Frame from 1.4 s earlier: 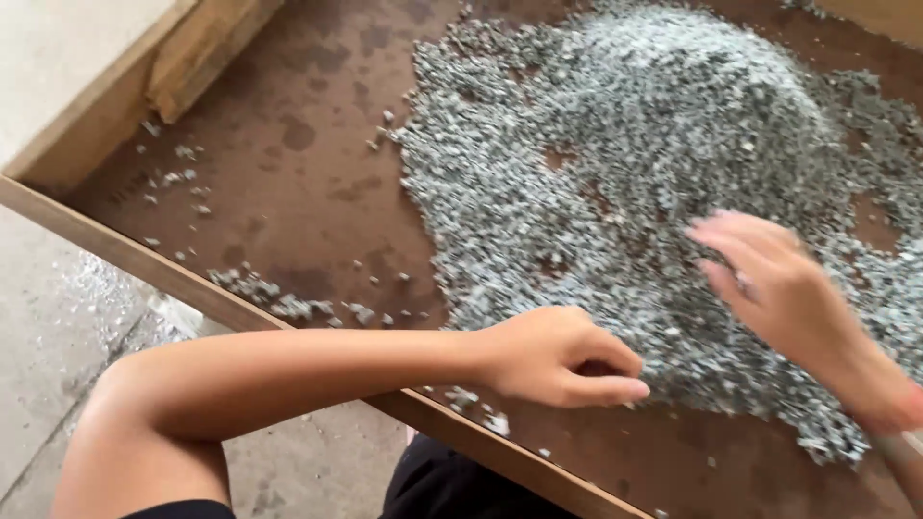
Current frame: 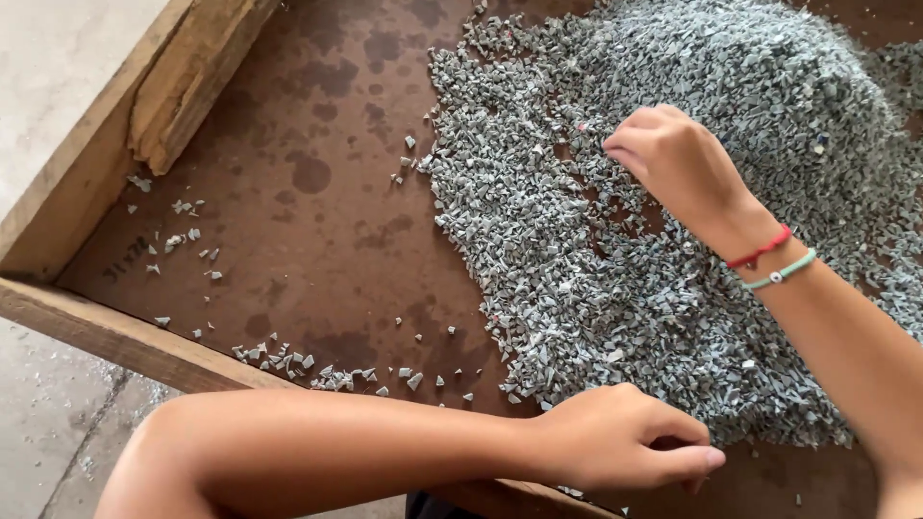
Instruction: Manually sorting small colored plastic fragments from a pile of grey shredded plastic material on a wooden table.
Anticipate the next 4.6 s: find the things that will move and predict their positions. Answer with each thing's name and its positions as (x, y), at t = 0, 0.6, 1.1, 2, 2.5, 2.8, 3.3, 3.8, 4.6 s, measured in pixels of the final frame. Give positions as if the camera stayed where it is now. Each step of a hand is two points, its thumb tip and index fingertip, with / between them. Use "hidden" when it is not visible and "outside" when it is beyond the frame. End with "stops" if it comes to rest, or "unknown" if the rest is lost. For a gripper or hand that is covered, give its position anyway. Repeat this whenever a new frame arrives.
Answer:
left hand: (715, 458)/(685, 492) (711, 450)/(684, 486) (712, 453)/(688, 491) (711, 436)/(690, 474) (595, 293)/(655, 333) (597, 322)/(657, 356) (572, 288)/(635, 339) (555, 300)/(611, 348) (563, 295)/(615, 348)
right hand: (614, 160)/(609, 153) (608, 158)/(602, 145) (605, 156)/(601, 142) (608, 147)/(624, 154) (667, 240)/(683, 270) (663, 412)/(643, 390) (590, 157)/(605, 100) (496, 118)/(514, 59) (597, 38)/(597, 36)

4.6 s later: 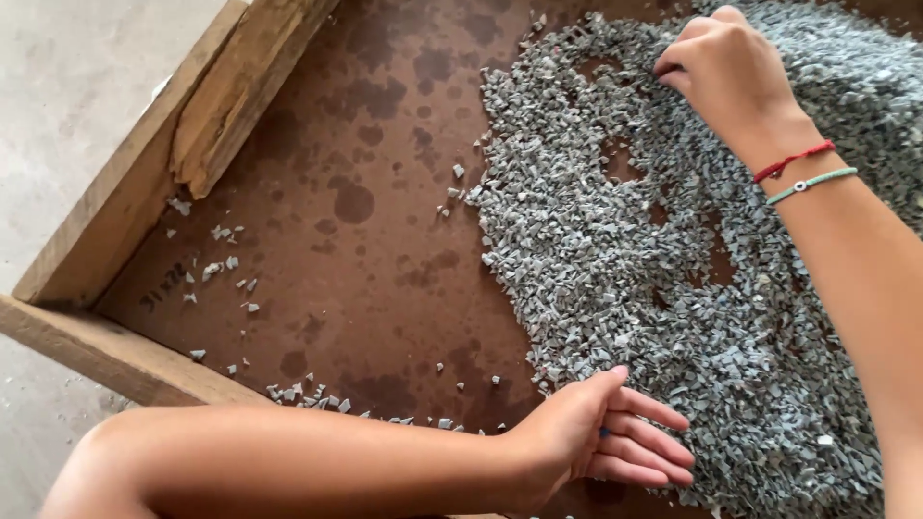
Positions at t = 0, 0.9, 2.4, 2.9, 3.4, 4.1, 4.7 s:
small bunch of blue plastic fragments: (603, 431) (606, 429) (588, 385) (591, 376) (605, 414) stops
left hand: (625, 364)/(685, 432) (629, 363)/(690, 433) (584, 315)/(658, 355) (591, 308)/(658, 350) (650, 382)/(688, 405) (645, 385)/(686, 415) (650, 386)/(694, 416)
right hand: (668, 74)/(667, 72) (667, 54)/(658, 76) (664, 235)/(680, 255) (638, 354)/(647, 351) (743, 237)/(722, 284) (643, 139)/(644, 129) (642, 142)/(649, 138)

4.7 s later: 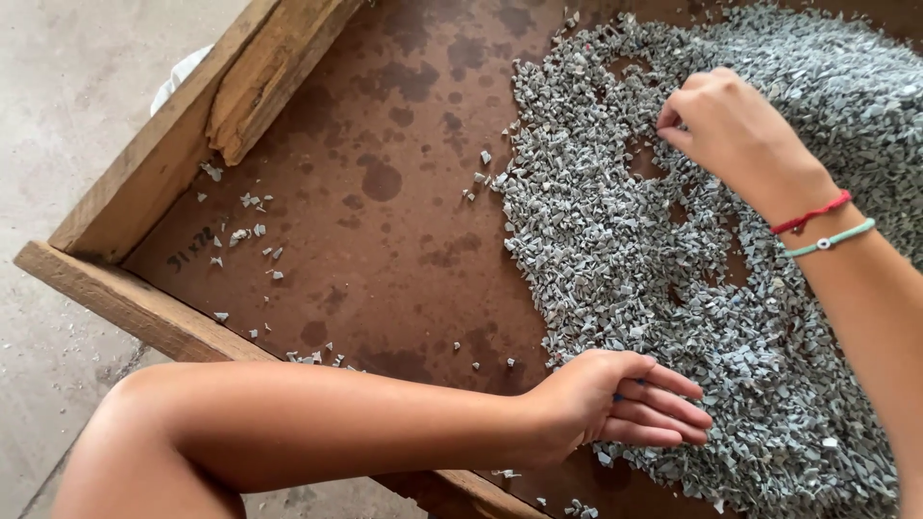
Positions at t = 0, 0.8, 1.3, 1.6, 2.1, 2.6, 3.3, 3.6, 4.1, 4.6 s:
small bunch of blue plastic fragments: (616, 396) (602, 397) (608, 410) (608, 407) (611, 408) (614, 405) (619, 406) (619, 405) (608, 418) (605, 453)
left hand: (658, 369)/(698, 401) (607, 328)/(664, 381) (620, 332)/(687, 406) (622, 330)/(690, 407) (629, 331)/(694, 410) (634, 328)/(696, 413) (639, 328)/(701, 416) (641, 326)/(702, 416) (619, 340)/(690, 419) (632, 410)/(683, 476)
right hand: (663, 137)/(669, 134) (635, 409)/(620, 390) (607, 174)/(615, 107) (625, 224)/(611, 157) (671, 92)/(667, 88) (677, 30)/(664, 37) (647, 48)/(643, 43) (649, 37)/(657, 42) (675, 269)/(668, 260) (719, 416)/(676, 406)

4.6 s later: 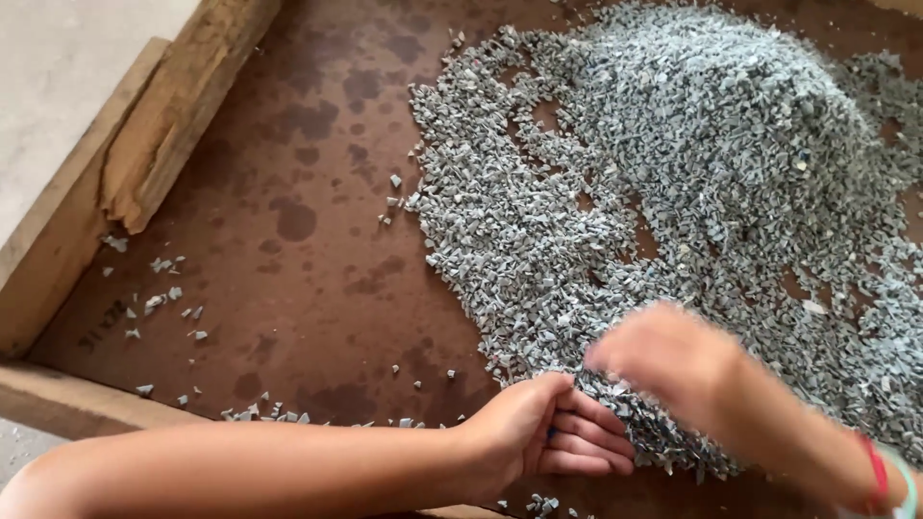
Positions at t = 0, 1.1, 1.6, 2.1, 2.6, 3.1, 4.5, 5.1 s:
small bunch of blue plastic fragments: (551, 431) (554, 420) stops
left hand: (569, 385)/(622, 436) (569, 368)/(623, 420) (572, 365)/(625, 419) (567, 370)/(620, 418) (561, 352)/(620, 417) (564, 360)/(615, 416) (565, 349)/(620, 408) (566, 366)/(593, 398)
right hand: (626, 372)/(594, 371) (619, 184)/(608, 167) (593, 157)/(596, 159) (627, 365)/(621, 390) (565, 253)/(558, 261) (463, 51)/(487, 18) (585, 103)/(574, 87) (599, 455)/(555, 423)

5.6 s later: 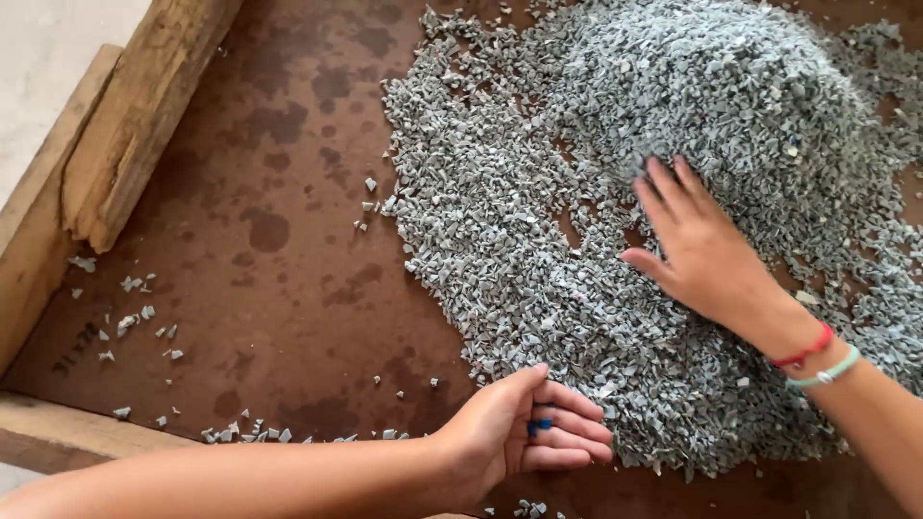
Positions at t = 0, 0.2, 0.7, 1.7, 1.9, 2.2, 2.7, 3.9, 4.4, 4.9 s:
right hand: (622, 257)/(635, 180) (622, 298)/(593, 221) (748, 349)/(689, 303) (679, 250)/(657, 218) (631, 218)/(620, 174) (663, 178)/(652, 160) (633, 181)/(631, 169) (657, 182)/(666, 170) (656, 164)/(661, 145) (634, 223)/(625, 229)

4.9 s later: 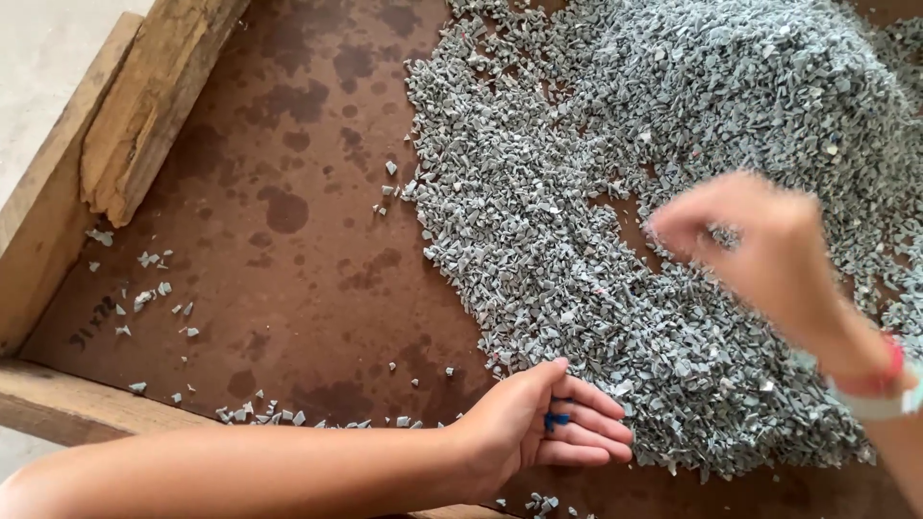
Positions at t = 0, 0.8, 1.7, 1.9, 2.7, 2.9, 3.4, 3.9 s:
left hand: (563, 359)/(619, 421) (565, 361)/(623, 420) (574, 349)/(629, 416) (573, 349)/(629, 416) (644, 450)/(591, 484) (600, 470)/(539, 465) (922, 244)/(888, 257) outside
right hand: (669, 221)/(659, 227) (634, 150)/(639, 155) (586, 73)/(588, 69) (622, 81)/(629, 96) outside/(681, 489) outside/(751, 516) outside outside

